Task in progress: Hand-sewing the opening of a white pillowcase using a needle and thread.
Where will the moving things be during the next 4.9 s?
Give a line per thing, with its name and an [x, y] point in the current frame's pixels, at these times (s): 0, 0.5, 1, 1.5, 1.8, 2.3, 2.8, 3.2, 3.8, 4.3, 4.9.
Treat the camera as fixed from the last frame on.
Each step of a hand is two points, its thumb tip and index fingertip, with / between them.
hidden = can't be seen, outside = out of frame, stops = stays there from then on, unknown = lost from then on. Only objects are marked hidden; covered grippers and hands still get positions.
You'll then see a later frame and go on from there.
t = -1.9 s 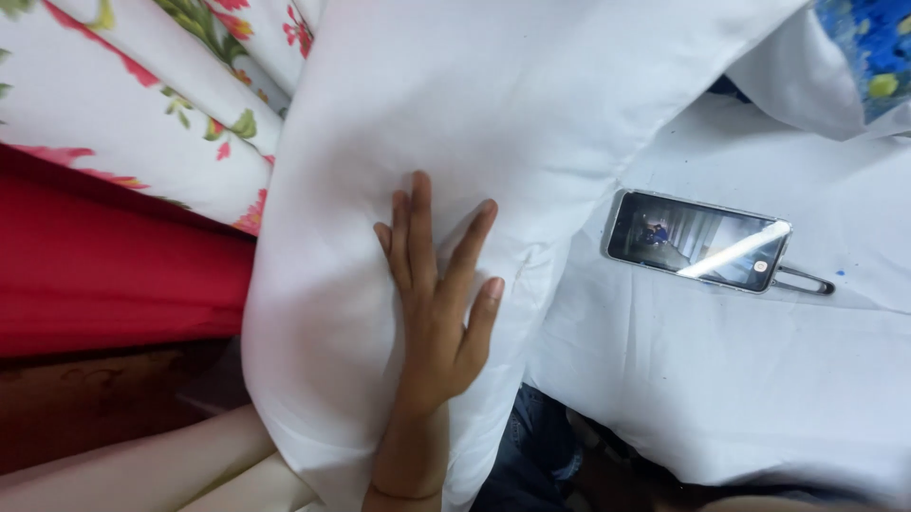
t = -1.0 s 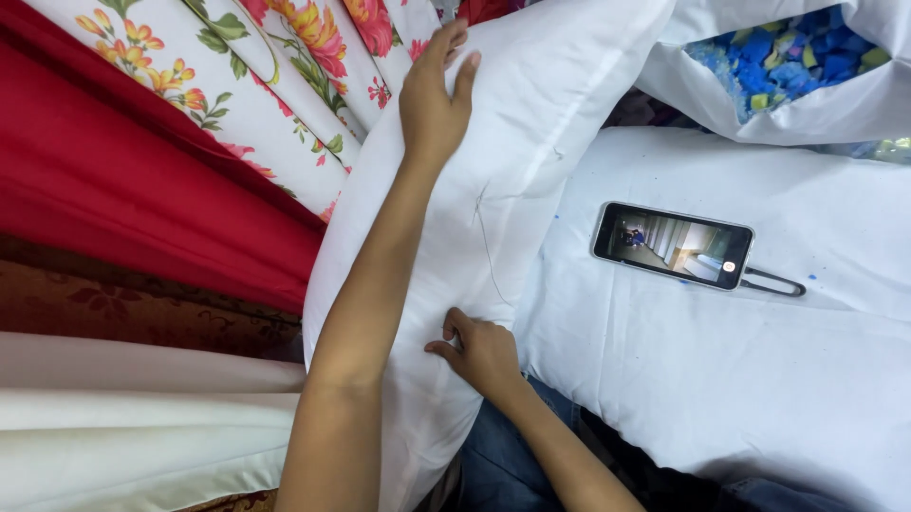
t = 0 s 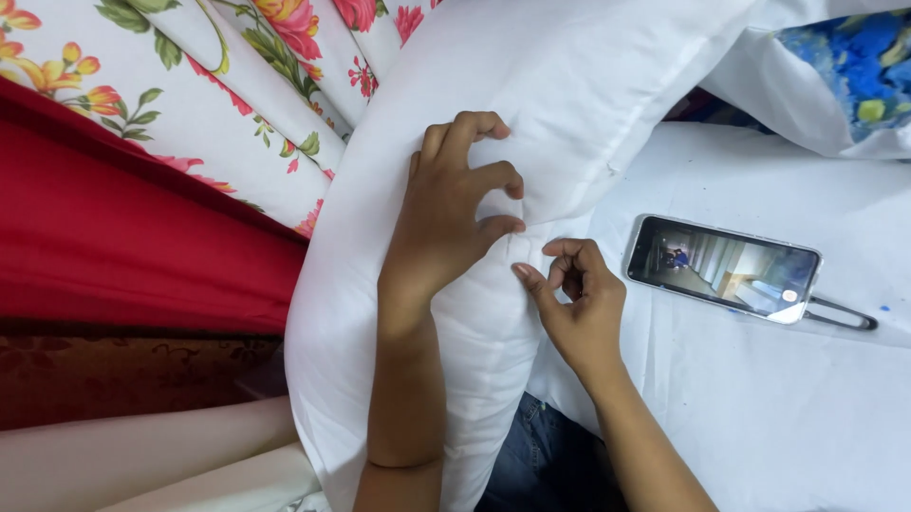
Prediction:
white stuffed pillow: [458, 213] [452, 207] [449, 192] [435, 200] stops
sewing needle with thread: [510, 249] [524, 263] [564, 275] [523, 258] [525, 259] [522, 255] [522, 258] [518, 254] [520, 251] [523, 252] [526, 261]
left hand: [520, 226]/[514, 209] [518, 222]/[522, 183] [507, 253]/[540, 221] [514, 253]/[539, 215] [513, 256]/[538, 216] [515, 249]/[538, 215] [513, 247]/[539, 217] [511, 246]/[542, 215] [514, 245]/[542, 213] [511, 238]/[540, 214] [510, 245]/[538, 215]
right hand: [520, 268]/[547, 256] [531, 273]/[545, 295] [573, 291]/[568, 285] [553, 287]/[552, 267] [555, 286]/[554, 269] [552, 283]/[546, 270] [557, 295]/[551, 275] [552, 287]/[546, 271] stops

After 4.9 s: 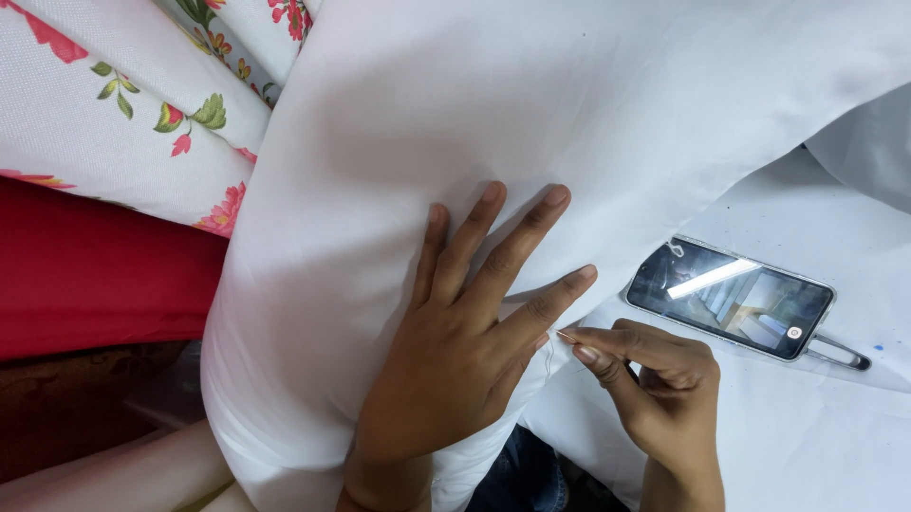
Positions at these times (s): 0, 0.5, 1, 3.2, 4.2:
white stuffed pillow: [434, 236] [433, 236] [430, 238] [450, 246] [436, 233]
sewing needle with thread: [561, 334] [557, 339] [557, 340] hidden [554, 315]
left hand: [543, 316]/[588, 277] [546, 326]/[587, 279] [543, 325]/[587, 285] [561, 284]/[602, 249] [524, 309]/[593, 243]
right hand: [580, 347]/[568, 333] [578, 342]/[567, 335] [573, 336]/[568, 334] outside/[885, 456] [574, 332]/[568, 316]

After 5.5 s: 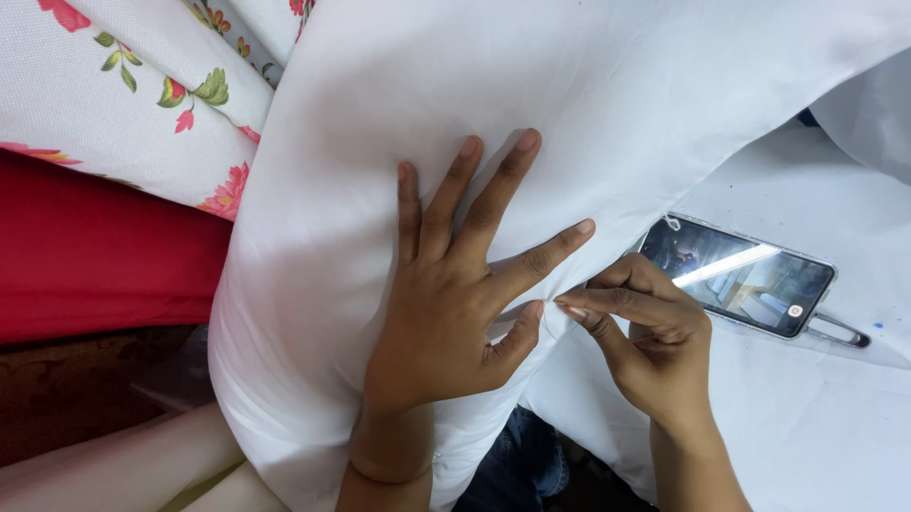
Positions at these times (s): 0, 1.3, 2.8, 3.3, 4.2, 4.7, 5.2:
white stuffed pillow: [437, 213] [428, 231] [428, 225] [432, 220] [432, 221] [427, 216] [426, 215]
sewing needle with thread: [552, 302] [560, 313] hidden hidden [532, 322] [578, 300] [580, 294]
left hand: [539, 295]/[593, 226] [565, 304]/[545, 302] [557, 303]/[573, 203] [549, 302]/[594, 245] [541, 249]/[584, 209] [535, 262]/[576, 216] [533, 264]/[571, 214]
right hand: [569, 305]/[564, 295] [554, 306]/[551, 299] [877, 417]/[880, 407] unknown

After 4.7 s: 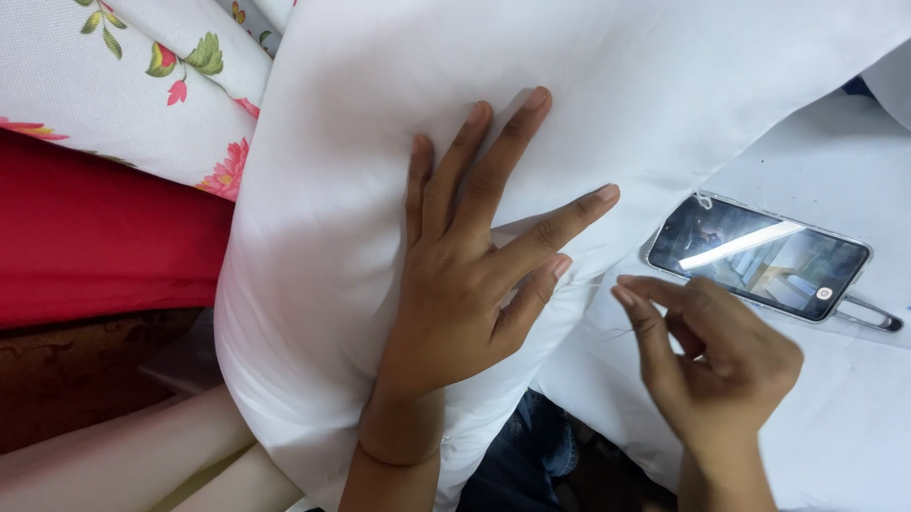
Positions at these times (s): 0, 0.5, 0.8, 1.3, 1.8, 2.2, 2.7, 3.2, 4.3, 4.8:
white stuffed pillow: [441, 193] [440, 192] [441, 192] [443, 192] [443, 191] [441, 192] [439, 193] [437, 193] [454, 194] [469, 199]
sewing needle with thread: [604, 284] [605, 278] [602, 276] [633, 285] [586, 293] [582, 288] [586, 292] [572, 290] [563, 282] [607, 370]
left hand: [560, 244]/[609, 191] [558, 246]/[603, 189] [561, 249]/[603, 192] [575, 261]/[603, 193] [565, 248]/[600, 189] [561, 251]/[601, 191] [559, 255]/[597, 191] [557, 253]/[595, 195] [523, 285]/[534, 278] [538, 259]/[584, 258]
right hand: [620, 290]/[622, 291] [622, 279]/[626, 280] [617, 280]/[626, 271] [637, 308]/[644, 281] [614, 306]/[611, 302] [611, 305]/[608, 299] [604, 299]/[596, 295] [595, 298]/[590, 291] [584, 293]/[578, 284] unknown

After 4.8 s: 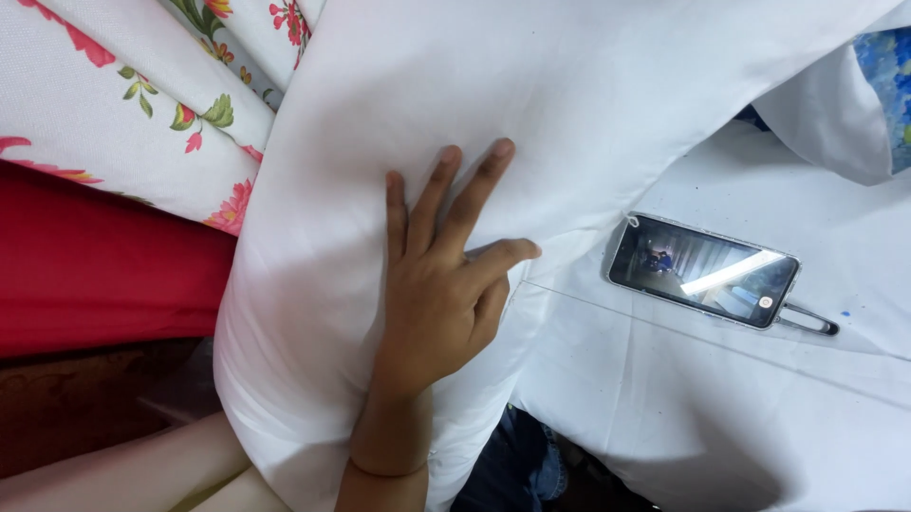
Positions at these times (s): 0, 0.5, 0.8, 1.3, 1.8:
white stuffed pillow: [434, 213] [470, 245] [450, 288] [476, 315] [462, 286]
sewing needle with thread: [552, 351] [594, 428] [621, 478] [497, 367] [516, 401]
left hand: [493, 261]/[530, 259] [522, 269]/[571, 261] [473, 325]/[419, 253] [415, 441]/[411, 371] [515, 240]/[509, 227]

